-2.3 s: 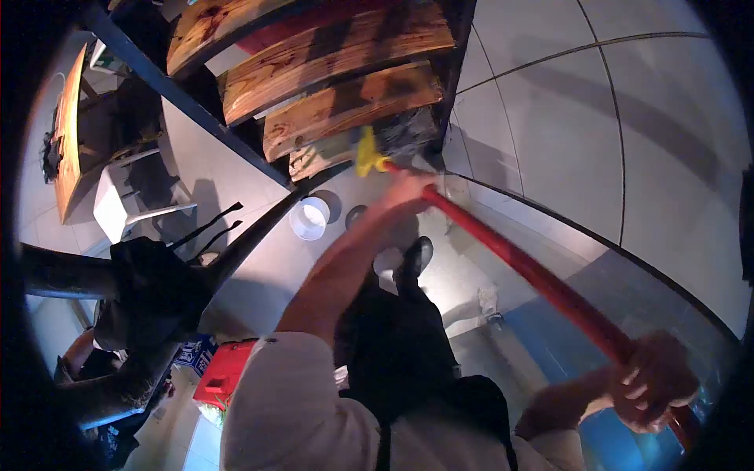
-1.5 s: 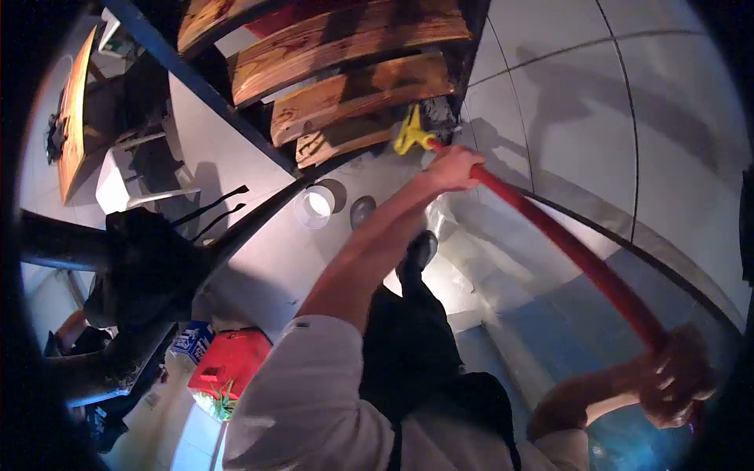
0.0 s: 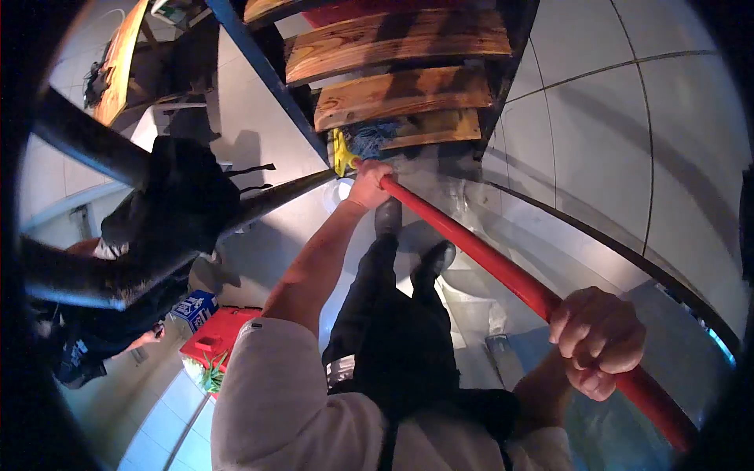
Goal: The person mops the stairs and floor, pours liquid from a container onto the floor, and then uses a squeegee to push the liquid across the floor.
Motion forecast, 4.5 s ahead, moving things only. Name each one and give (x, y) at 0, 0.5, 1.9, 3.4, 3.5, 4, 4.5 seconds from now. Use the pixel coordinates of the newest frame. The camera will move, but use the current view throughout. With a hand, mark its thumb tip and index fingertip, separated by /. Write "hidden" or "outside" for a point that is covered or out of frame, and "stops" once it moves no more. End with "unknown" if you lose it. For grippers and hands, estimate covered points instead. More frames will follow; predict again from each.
red-handled string mop with yellow clamp: (465, 241) (574, 321) (501, 395) outside outside outside outside
translucent white plastic container: (339, 194) (339, 194) (315, 271) (338, 400) (337, 400) (320, 400) (265, 387)
left hand: (395, 188)/(393, 182) (551, 252)/(544, 249) (321, 289)/(324, 282) (352, 410)/(351, 404) (350, 409)/(350, 403) (334, 410)/(333, 403) (280, 400)/(279, 392)
right hand: (594, 373)/(602, 369) outside (549, 455)/(552, 447) (455, 467)/(460, 468) (450, 470)/outside outside (321, 468)/(325, 470)

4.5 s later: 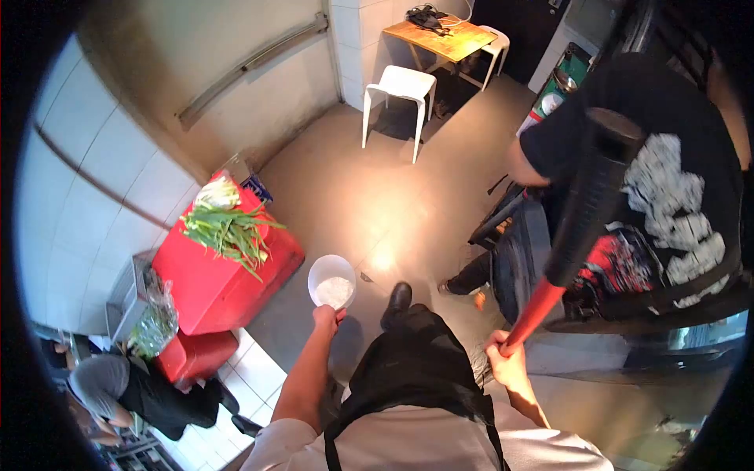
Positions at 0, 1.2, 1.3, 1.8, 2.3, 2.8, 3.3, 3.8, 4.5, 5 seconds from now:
red-handled string mop with yellow clamp: (524, 324) (520, 104) (525, 96) (561, 98) (558, 52) (550, 8) (558, 13) (570, 26) stops
translucent white plastic container: (332, 283) (431, 52) (440, 46) (457, 38) (462, 34) (470, 27) (468, 25) (468, 25) hidden hidden
left hand: (329, 308)/(335, 302) (420, 62)/(424, 65) (428, 56)/(432, 59) (450, 43)/(450, 46) (456, 38)/(457, 40) (465, 27)/(467, 31) (478, 23)/(480, 31) (525, 18)/(523, 21) (556, 13)/(552, 12) (553, 16)/(553, 18)
right hand: (490, 346)/(490, 352) (497, 104)/(498, 107) (502, 95)/(502, 97) (538, 95)/(539, 95) (545, 48)/(546, 50) (562, 5)/(561, 7) (570, 12)/(569, 12) (577, 25)/(579, 27) (580, 21)/(581, 24) (582, 20)/(584, 24)

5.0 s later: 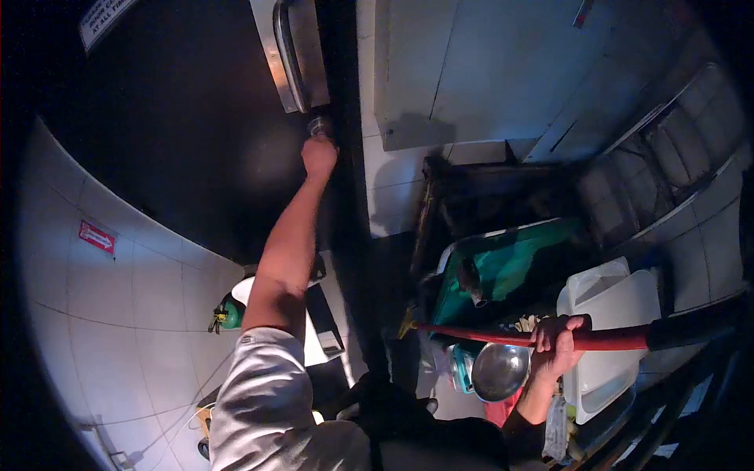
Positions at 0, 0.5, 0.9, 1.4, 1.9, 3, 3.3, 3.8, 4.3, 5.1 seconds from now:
red-handled string mop with yellow clamp: (512, 338) (521, 343) (522, 343) (582, 345) (600, 352) (527, 369) (518, 366) (517, 359) (540, 352) (544, 355)
left hand: (325, 138)/(330, 142) (311, 134)/(310, 139) (306, 140)/(307, 142) (313, 138)/(306, 130) (310, 142)/(305, 135) (316, 130)/(330, 133) (314, 133)/(311, 129) (312, 129)/(320, 138) stops
right hand: (566, 334)/(568, 328) (570, 339)/(572, 332) (565, 337)/(569, 333) (568, 328)/(567, 332) (577, 336)/(575, 340) (577, 356)/(576, 355) (579, 354)/(578, 351) (577, 347)/(577, 341) (592, 340)/(591, 333) (589, 341)/(590, 336)

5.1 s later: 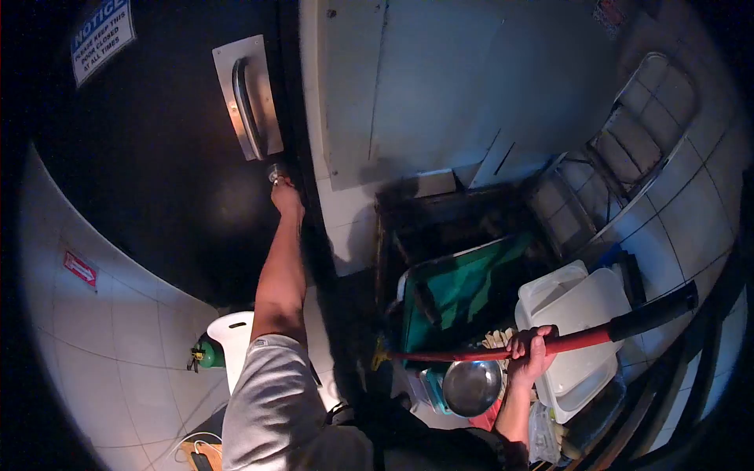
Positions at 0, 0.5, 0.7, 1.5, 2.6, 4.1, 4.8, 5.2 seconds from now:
red-handled string mop with yellow clamp: (497, 354) (498, 356) (486, 323) (414, 244) (416, 195) stops
left hand: (281, 176)/(289, 181) (280, 176)/(285, 183) (292, 190)/(301, 204) (302, 366)/(296, 364) (256, 86)/(238, 82) (262, 89)/(249, 81) (258, 88)/(243, 89) (257, 89)/(245, 83)
right hand: (539, 337)/(542, 334) (538, 341)/(540, 339) (504, 290)/(507, 295) (422, 184)/(447, 177) (283, 185)/(284, 186) (282, 189)/(283, 190) (287, 181)/(280, 183) (289, 179)/(287, 178)

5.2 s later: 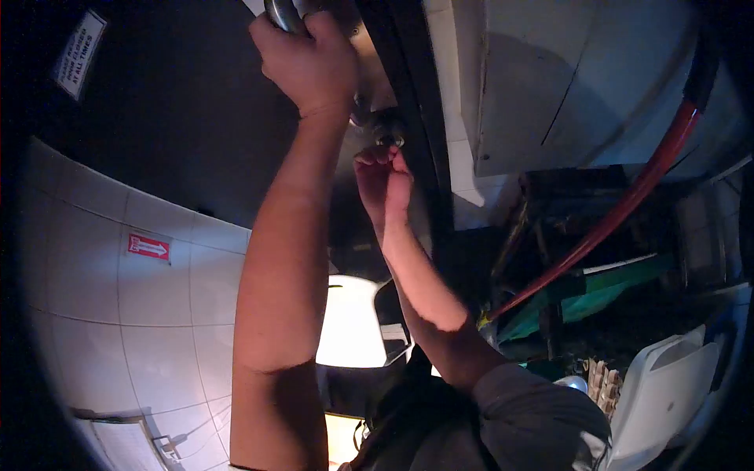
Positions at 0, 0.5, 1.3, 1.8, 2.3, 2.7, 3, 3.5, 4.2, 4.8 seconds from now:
black door with metal pull handle: (206, 118) (206, 118) (206, 118) (200, 164) (299, 279) (250, 315) (232, 382) (232, 387) (268, 425) (247, 429)
left hand: (307, 12)/(280, 7) (315, 16)/(286, 10) (311, 15)/(288, 22) (283, 63)/(267, 53) (207, 258)/(194, 247) (183, 429)/(175, 427) (183, 455)/(179, 453) (178, 444)/(166, 434) outside outside
right hand: (401, 147)/(397, 147) (406, 144)/(405, 140) (392, 148)/(380, 154) (393, 182)/(381, 192) (386, 296)/(361, 306) (385, 401)/(381, 407) (399, 403)/(395, 408) (417, 400)/(411, 404) (265, 469)/(241, 409) outside

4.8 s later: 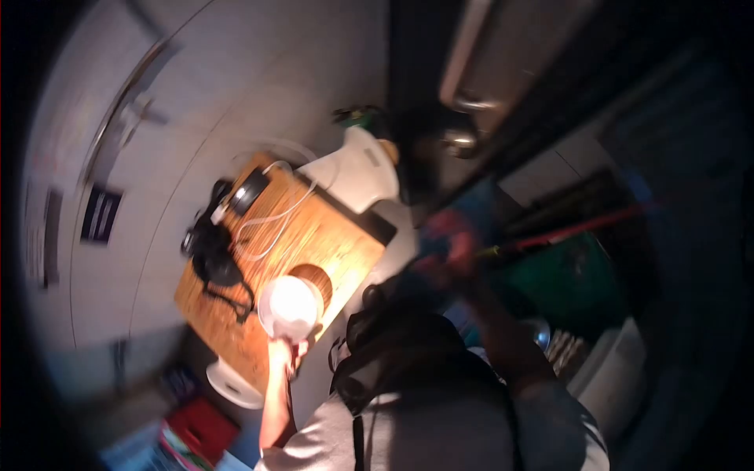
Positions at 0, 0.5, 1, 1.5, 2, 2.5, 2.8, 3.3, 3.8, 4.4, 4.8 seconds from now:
translucent white plastic container: (290, 307) (437, 273) (514, 214) (508, 135) (520, 96) (517, 151) (493, 215) (466, 278) (446, 343) (409, 378) (366, 430)
black door with metal pull handle: (495, 82) (495, 82) (401, 19) (364, 40) (351, 52) (368, 40) (361, 36) (421, 169) stops
left hand: (287, 338)/(287, 327) (404, 269)/(415, 258) (418, 223)/(418, 216) (406, 243)/(396, 238) (406, 250)/(395, 247) (380, 261)/(374, 253) (335, 307)/(335, 295) (319, 352)/(318, 338) (303, 410)/(300, 398) (272, 426)/(270, 418) (236, 432)/(236, 427)
right hand: (426, 252)/(438, 218) (455, 324)/(461, 301) (524, 232)/(523, 230) (511, 123)/(512, 123) (524, 93)/(527, 94) (520, 143)/(523, 144) (495, 203)/(499, 202) (467, 277)/(472, 275) (444, 349)/(448, 346) (405, 389)/(411, 388) (364, 442)/(370, 443)

